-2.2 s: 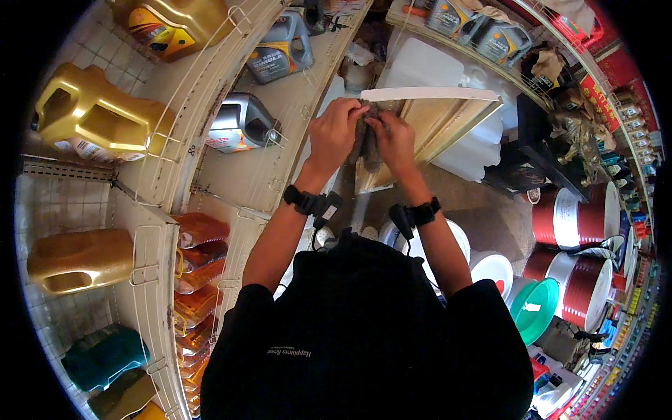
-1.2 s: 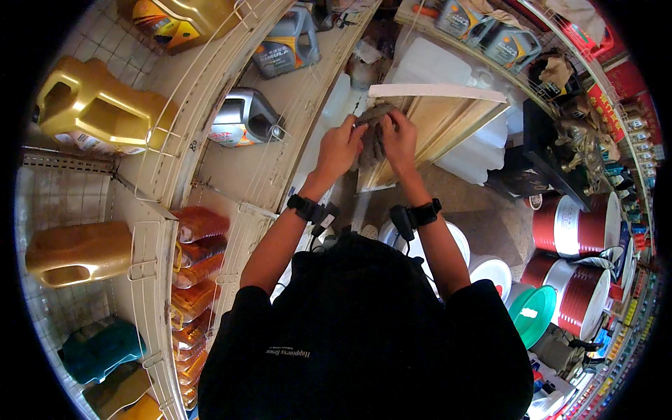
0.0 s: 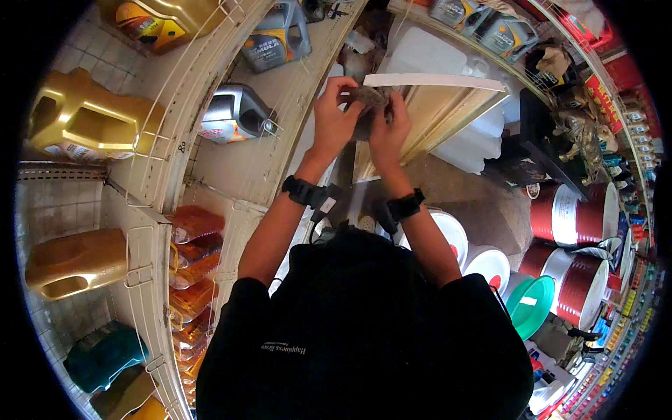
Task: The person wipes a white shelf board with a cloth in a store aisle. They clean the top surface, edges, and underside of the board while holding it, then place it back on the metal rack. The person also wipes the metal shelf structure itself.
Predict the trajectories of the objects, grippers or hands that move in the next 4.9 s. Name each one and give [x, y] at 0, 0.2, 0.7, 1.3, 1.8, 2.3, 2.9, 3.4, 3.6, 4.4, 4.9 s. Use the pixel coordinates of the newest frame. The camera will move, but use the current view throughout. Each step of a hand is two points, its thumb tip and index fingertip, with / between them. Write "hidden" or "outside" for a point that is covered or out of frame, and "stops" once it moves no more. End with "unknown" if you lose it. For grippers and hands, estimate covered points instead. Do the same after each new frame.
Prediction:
gray-brown cleaning cloth: [366, 108] [370, 106] [364, 117] [361, 121] [361, 117] [366, 112] [364, 112] [369, 110] [365, 111] [358, 112] [360, 118]
left hand: [358, 98]/[351, 85] [358, 100]/[352, 85] [355, 103]/[345, 85] [353, 113]/[344, 84] [352, 106]/[341, 72] [370, 112]/[348, 72] [364, 110]/[343, 75] [356, 102]/[351, 79] [351, 103]/[350, 80] [350, 125]/[350, 82] [345, 129]/[349, 85]
right hand: [377, 107]/[385, 96] [367, 116]/[384, 102] [374, 113]/[378, 107] [369, 116]/[373, 109] [372, 106]/[376, 97] [375, 107]/[378, 98] [378, 108]/[379, 88] [379, 112]/[382, 97] [380, 105]/[382, 91] [366, 108]/[374, 96] [360, 110]/[370, 102]

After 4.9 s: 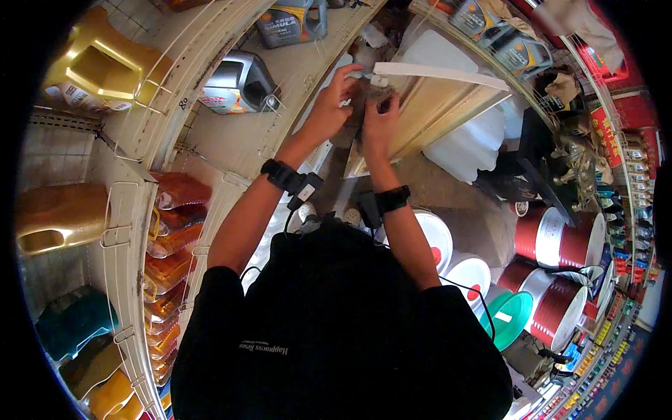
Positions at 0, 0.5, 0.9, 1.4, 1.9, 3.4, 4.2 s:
gray-brown cleaning cloth: [369, 105] [367, 106] [370, 108] [368, 114] [359, 117] [369, 141] [382, 134]
cream-white shelf board: [428, 107] [428, 105] [434, 113] [426, 108] [421, 112] [427, 124] [436, 130]
left hand: [352, 113]/[364, 70] [353, 112]/[365, 69] [366, 112]/[370, 70] [362, 107]/[361, 72] [355, 114]/[355, 83] [359, 139]/[355, 99] [357, 128]/[366, 85]
right hand: [370, 97]/[381, 91] [368, 101]/[382, 97] [384, 99]/[391, 91] [378, 114]/[380, 102] [373, 121]/[377, 108] [373, 140]/[374, 131] [384, 135]/[388, 134]

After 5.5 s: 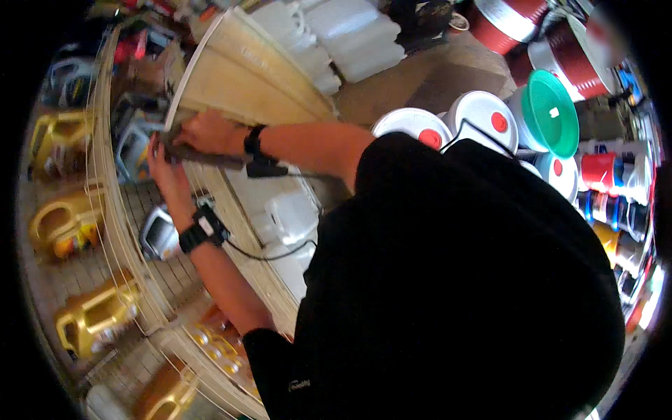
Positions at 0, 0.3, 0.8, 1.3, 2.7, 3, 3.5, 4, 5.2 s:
gray-brown cleaning cloth: [197, 156] [191, 158] [191, 144] [199, 142] [225, 149] [216, 146] [223, 150] [218, 150] [237, 152]
cream-white shelf board: [247, 84] [250, 88] [238, 81] [235, 90] [248, 94] [244, 95] [244, 91] [242, 91] [253, 95]
left hand: [161, 142]/[155, 133] [159, 144]/[160, 135] [166, 130]/[161, 123] [178, 136]/[169, 129] [210, 151]/[204, 148] [201, 149]/[197, 144] [204, 151]/[196, 145] [201, 151]/[194, 143] [234, 155]/[209, 156]
right hand: [177, 147]/[193, 137] [172, 148]/[190, 138] [179, 130]/[192, 124] [205, 135]/[212, 131] [220, 138]/[223, 132] [216, 135]/[222, 131] [219, 136]/[225, 133] [211, 131]/[213, 127] [244, 149]/[239, 141]

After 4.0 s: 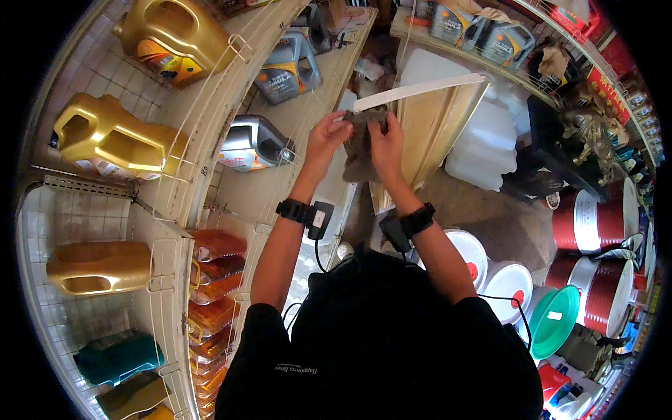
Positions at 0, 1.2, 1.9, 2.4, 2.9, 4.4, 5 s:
gray-brown cleaning cloth: [360, 142] [366, 157] [374, 174] [372, 181] [372, 179] hidden hidden
cream-white shelf board: [423, 128] [419, 134] [424, 137] [414, 133] [419, 133] [425, 138] [432, 118]
left hand: [350, 129]/[347, 114] [363, 157]/[346, 136] [370, 174]/[353, 142] [371, 190]/[354, 154] [369, 192]/[353, 151] [420, 142]/[415, 109] [429, 139]/[418, 116]
right hand: [372, 124]/[374, 122] [371, 159]/[375, 151] [378, 175]/[380, 163] [377, 179]/[378, 166] [381, 176]/[381, 164] [370, 181]/[373, 170] [383, 186]/[382, 177]

